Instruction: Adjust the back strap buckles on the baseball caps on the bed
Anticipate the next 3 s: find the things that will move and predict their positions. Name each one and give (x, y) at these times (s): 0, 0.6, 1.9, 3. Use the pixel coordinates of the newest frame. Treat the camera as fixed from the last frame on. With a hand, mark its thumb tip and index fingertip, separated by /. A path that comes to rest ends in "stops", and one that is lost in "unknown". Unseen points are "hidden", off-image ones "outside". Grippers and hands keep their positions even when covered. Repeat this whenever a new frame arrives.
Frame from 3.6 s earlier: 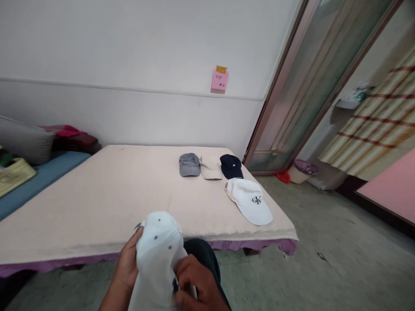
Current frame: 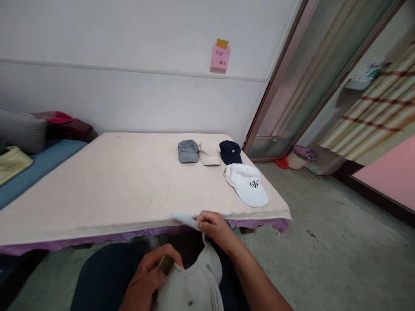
pale blue baseball cap: (191, 281) (174, 265) (165, 251) (151, 219)
left hand: (175, 259)/(177, 270) (153, 227)/(156, 224) (140, 242)/(143, 245) (134, 246)/(134, 233)
right hand: (201, 227)/(201, 229) (205, 261)/(188, 248) (203, 229)/(189, 225) (179, 196)/(171, 195)

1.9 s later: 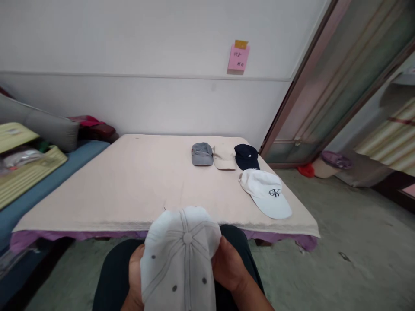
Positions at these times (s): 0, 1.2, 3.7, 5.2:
pale blue baseball cap: (180, 259) (166, 222) (115, 175) (119, 171)
left hand: (155, 244)/(158, 247) (149, 247)/(149, 233) (157, 199)/(156, 195) (108, 201)/(105, 204)
right hand: (218, 238)/(204, 232) (193, 201)/(185, 198) (198, 216)/(196, 215) (195, 203)/(193, 204)

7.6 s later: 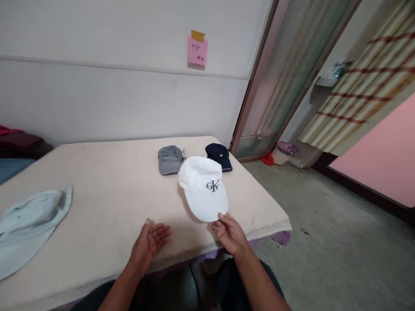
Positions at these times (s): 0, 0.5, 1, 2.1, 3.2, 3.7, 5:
white CK baseball cap: (204, 187) (154, 230) (145, 265) (157, 267) (156, 267) (155, 263) (152, 260)
left hand: (152, 219)/(163, 224) (128, 208)/(132, 199) (134, 238)/(142, 221) (146, 241)/(151, 241) (131, 245)/(136, 234) (126, 240)/(129, 231) (131, 227)/(133, 221)
right hand: (218, 215)/(220, 212) (159, 286)/(160, 287) (165, 308)/outside (153, 228)/(150, 231) (155, 219)/(159, 224) (163, 208)/(164, 213) (150, 216)/(149, 220)

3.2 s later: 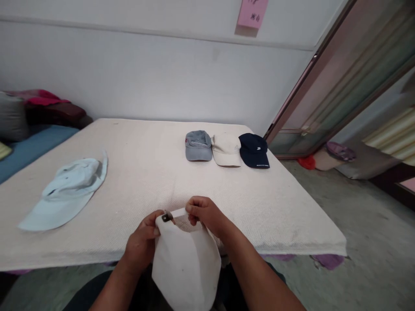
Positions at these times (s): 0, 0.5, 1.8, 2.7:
white CK baseball cap: (186, 261) (184, 255) (180, 251) (185, 216)
left hand: (164, 233)/(168, 221) (158, 226)/(161, 216) (163, 211)/(164, 205) (155, 209)/(165, 205)
right hand: (187, 208)/(191, 214) (194, 197)/(195, 203) (182, 205)/(180, 207) (213, 175)/(208, 169)

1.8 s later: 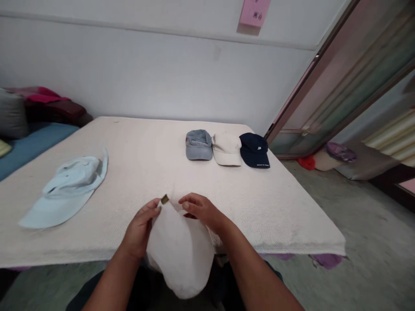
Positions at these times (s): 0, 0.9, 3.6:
white CK baseball cap: (181, 249) (185, 215) (132, 165)
left hand: (163, 210)/(165, 204) (156, 207)/(166, 203) (105, 184)/(106, 171)
right hand: (183, 203)/(181, 206) (214, 174)/(209, 168) (178, 192)/(177, 191)

